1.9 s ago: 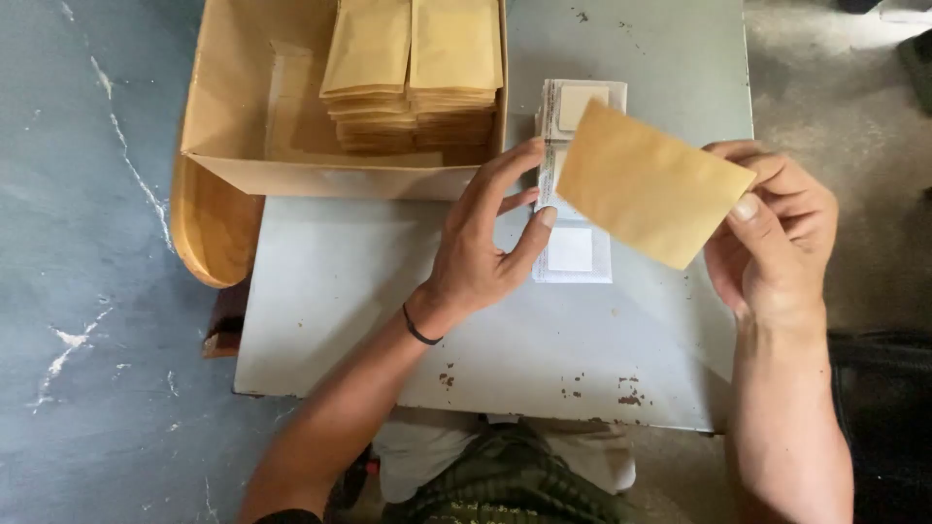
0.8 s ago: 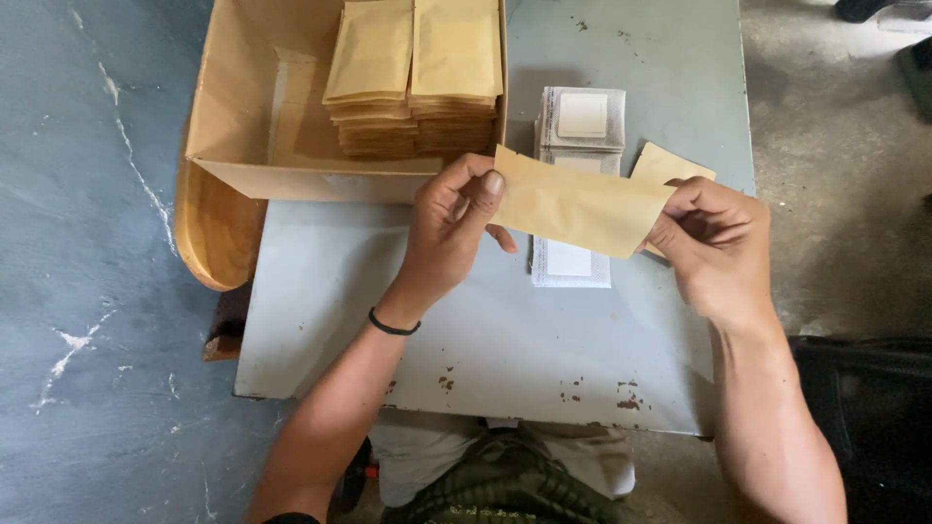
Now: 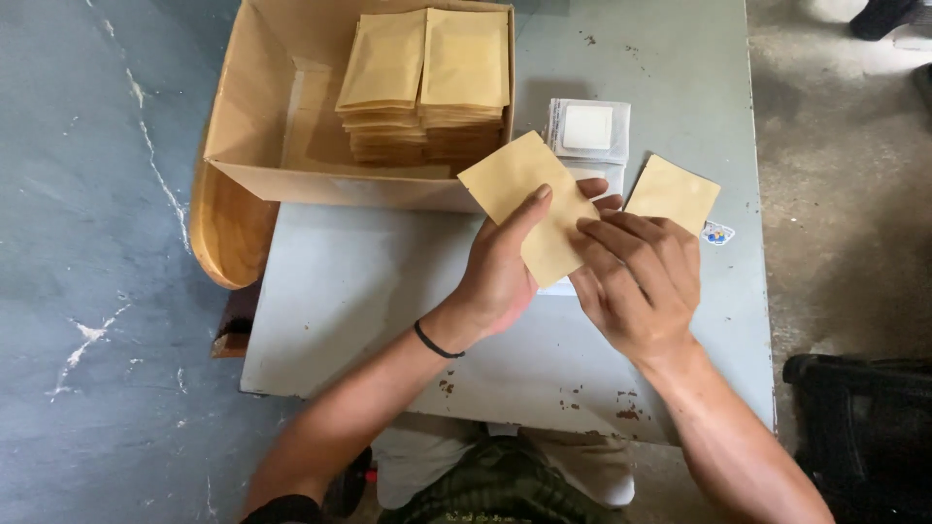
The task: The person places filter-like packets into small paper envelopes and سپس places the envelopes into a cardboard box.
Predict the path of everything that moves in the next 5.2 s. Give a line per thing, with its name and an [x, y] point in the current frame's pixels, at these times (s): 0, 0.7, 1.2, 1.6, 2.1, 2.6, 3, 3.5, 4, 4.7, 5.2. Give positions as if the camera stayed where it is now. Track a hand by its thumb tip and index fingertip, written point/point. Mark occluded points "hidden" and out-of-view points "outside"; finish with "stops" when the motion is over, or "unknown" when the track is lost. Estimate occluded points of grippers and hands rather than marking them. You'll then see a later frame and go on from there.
tan paper envelope: [533, 207] [547, 194] [546, 204] [531, 204] [520, 202] [514, 190] [510, 189] [509, 189] [504, 188] [511, 195] [517, 196]
left hand: [551, 187]/[598, 180] [545, 162]/[593, 162] [539, 167]/[607, 166] [513, 159]/[524, 126] [469, 143]/[516, 107] [502, 162]/[555, 140] [516, 170]/[558, 155] [520, 171]/[553, 160] [498, 166]/[535, 139] [514, 181]/[550, 152] [521, 182]/[560, 155]
right hand: [573, 248]/[582, 242] [587, 252]/[590, 247] [576, 259]/[577, 263] [560, 262]/[553, 260] [542, 273]/[536, 261] [519, 277]/[515, 242] [511, 282]/[514, 244] [514, 280]/[520, 247] [540, 280]/[527, 265] [560, 303]/[558, 262] [572, 290]/[567, 276]

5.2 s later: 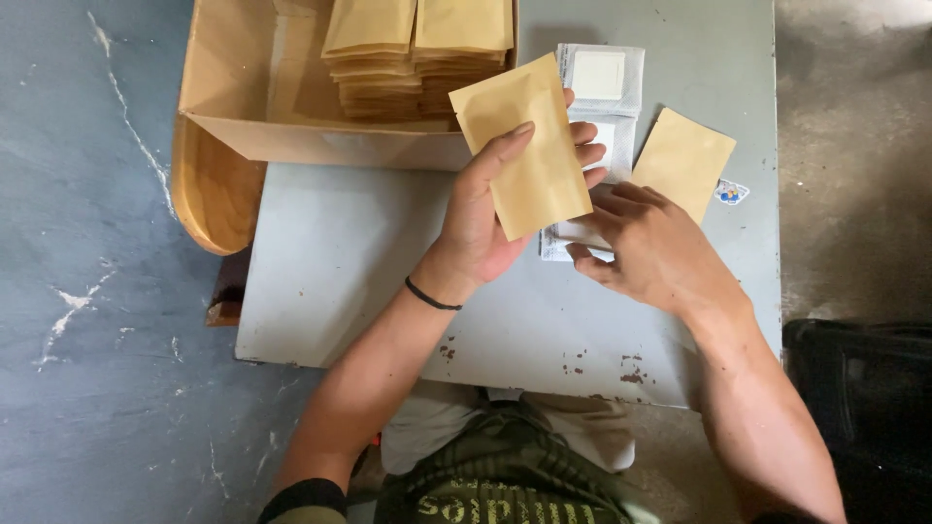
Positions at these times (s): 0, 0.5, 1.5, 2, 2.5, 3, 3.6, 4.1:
tan paper envelope: [523, 147] [512, 137] [479, 117] [498, 121] [507, 131] [513, 131] stops
white filter packet: [569, 239] [576, 232] [563, 220] [564, 232] [564, 238] [564, 243] stops
left hand: [528, 130]/[570, 101] [510, 120]/[558, 87] [450, 87]/[522, 63] [476, 92]/[528, 57] [482, 98]/[536, 67] [492, 99]/[546, 70] [490, 99]/[556, 72] [486, 101]/[555, 64]
right hand: [577, 253]/[572, 238] [605, 216]/[591, 212] [579, 212]/[581, 168] [583, 198]/[567, 194] [583, 198]/[579, 209] [585, 195]/[571, 199] [578, 203]/[574, 207] [574, 210]/[570, 206]

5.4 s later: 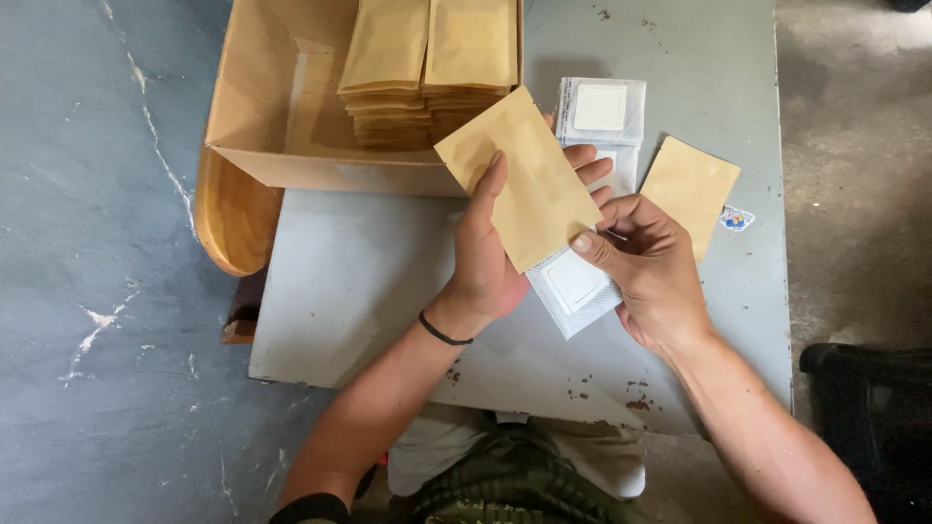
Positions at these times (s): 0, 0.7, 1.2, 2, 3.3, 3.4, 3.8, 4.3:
tan paper envelope: [520, 178] [565, 145] [527, 131] [532, 142] [564, 154] [565, 150] [572, 157] [557, 180]
white filter packet: [574, 285] [604, 265] [618, 219] [631, 220] [651, 219] [657, 217] [663, 215] [617, 280]
left hand: [503, 157]/[554, 120] [586, 233]/[587, 192] [580, 198]/[577, 172] [537, 172]/[541, 174] [554, 159]/[549, 171] [521, 169]/[525, 183] [488, 144]/[519, 163] [544, 180]/[587, 138]
right hand: [578, 238]/[597, 229] [610, 209]/[657, 204] [600, 210]/[622, 191] [613, 213]/[623, 209] [620, 197]/[627, 198] [626, 194]/[632, 196] [634, 192]/[638, 187] [598, 240]/[602, 236]

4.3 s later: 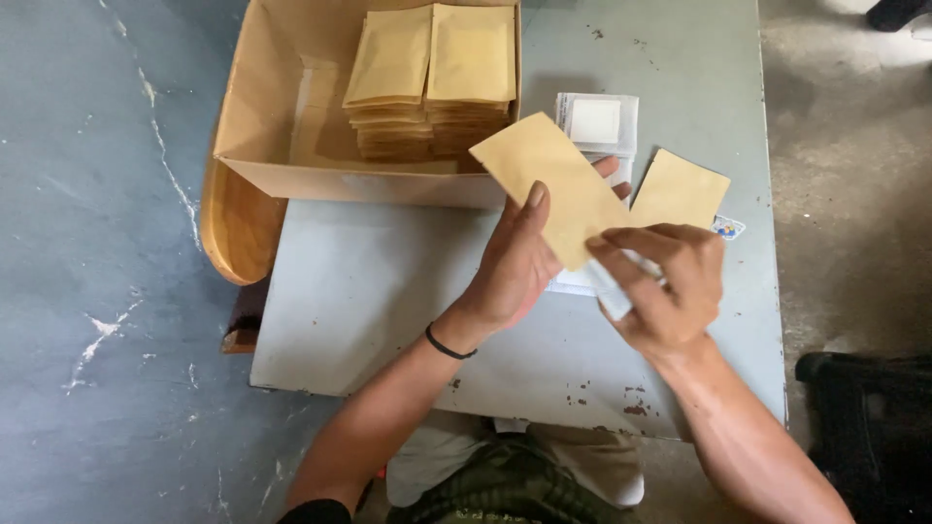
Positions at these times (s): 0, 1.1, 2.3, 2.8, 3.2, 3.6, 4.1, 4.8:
tan paper envelope: [555, 189] [518, 184] [505, 185] [504, 190] [510, 189] [512, 182] [546, 212] [539, 217]
white filter packet: [613, 284] [572, 265] [544, 260] [544, 255] [542, 257] [545, 251] hidden hidden
left hand: [543, 189]/[583, 150] [521, 178]/[596, 168] [495, 159]/[574, 159] [502, 164]/[554, 160] [508, 167]/[555, 161] [521, 170]/[568, 168] [506, 163]/[537, 141] [518, 173]/[526, 121]
right hand: [595, 246]/[598, 242] [577, 244]/[576, 257] [555, 248]/[555, 252] [548, 267]/[546, 248] [540, 277]/[550, 249] [537, 267]/[550, 240] [581, 260]/[587, 262] [568, 274]/[577, 272]

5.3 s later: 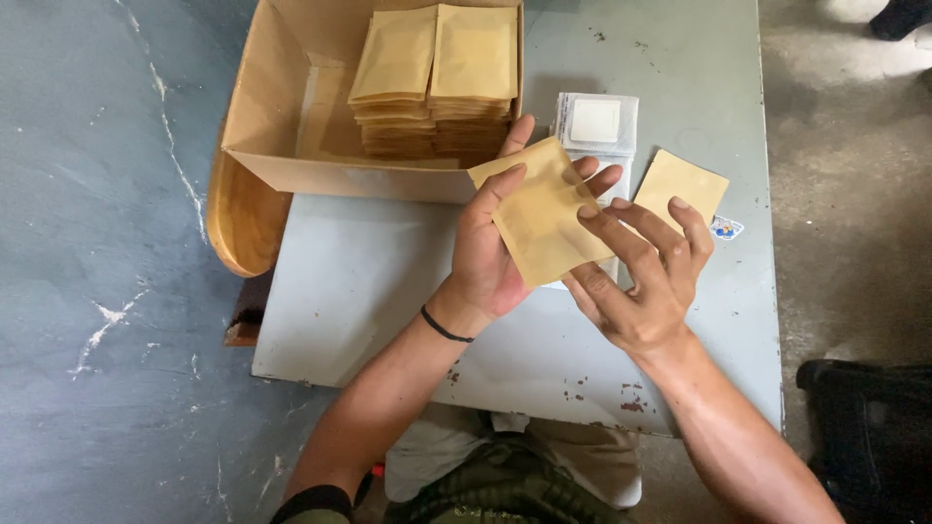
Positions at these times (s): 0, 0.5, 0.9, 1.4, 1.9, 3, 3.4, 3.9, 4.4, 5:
tan paper envelope: [543, 211] [527, 174] [566, 198] [587, 203] [566, 190] [569, 155] [570, 159] [574, 159] [555, 158] [677, 184]
left hand: [521, 167]/[532, 118] [529, 158]/[564, 150] [574, 182]/[563, 197] [556, 189]/[555, 218] [561, 185]/[553, 192] [580, 213]/[570, 186] [583, 217]/[572, 191] [586, 219]/[572, 196] [563, 202]/[559, 189] [593, 215]/[591, 151]
right hand: [559, 263]/[580, 264] [613, 254]/[612, 258] [587, 228]/[589, 231] [620, 207]/[617, 211] [606, 218]/[604, 229] [632, 201]/[627, 220] [635, 200]/[629, 220] [634, 196]/[629, 217] [627, 195]/[656, 169] [633, 203]/[653, 174]

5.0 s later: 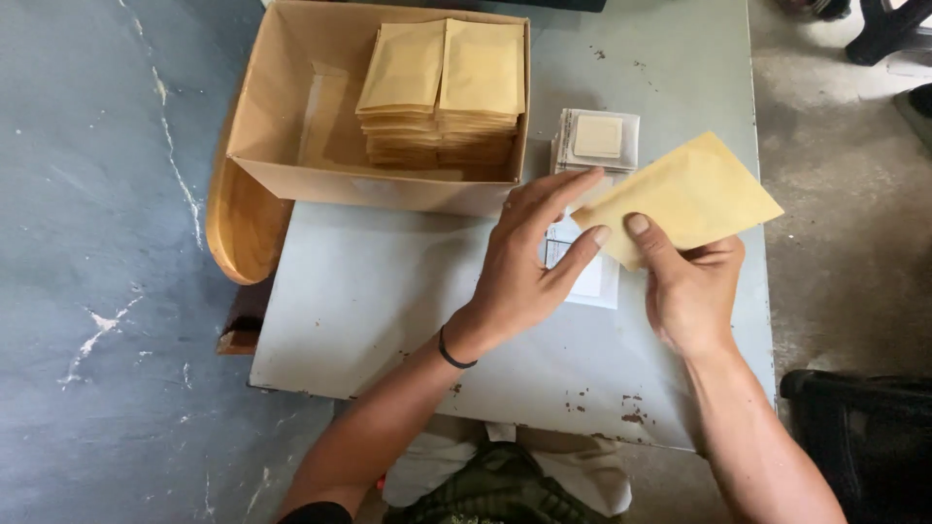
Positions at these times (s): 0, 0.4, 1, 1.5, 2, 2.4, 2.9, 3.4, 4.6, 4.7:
tan paper envelope: [679, 199] [649, 213] [619, 202] [643, 184] [646, 179] [648, 177] [649, 169] [649, 166] [616, 179] [612, 182]
left hand: [602, 229]/[602, 167] [586, 221]/[593, 217] [579, 215]/[576, 225] [580, 212]/[579, 236] [564, 204]/[575, 233] [567, 205]/[579, 238] [572, 212]/[573, 227] [571, 211]/[572, 230] [574, 223]/[568, 223] [579, 225]/[570, 224]
right hand: [636, 217]/[655, 189] [652, 209]/[657, 193] [620, 212]/[619, 203] [633, 203]/[630, 191] [621, 210]/[619, 198] [603, 226]/[614, 203] [601, 231]/[615, 218] [605, 231]/[617, 216] [592, 231]/[608, 220] [600, 227]/[610, 219]

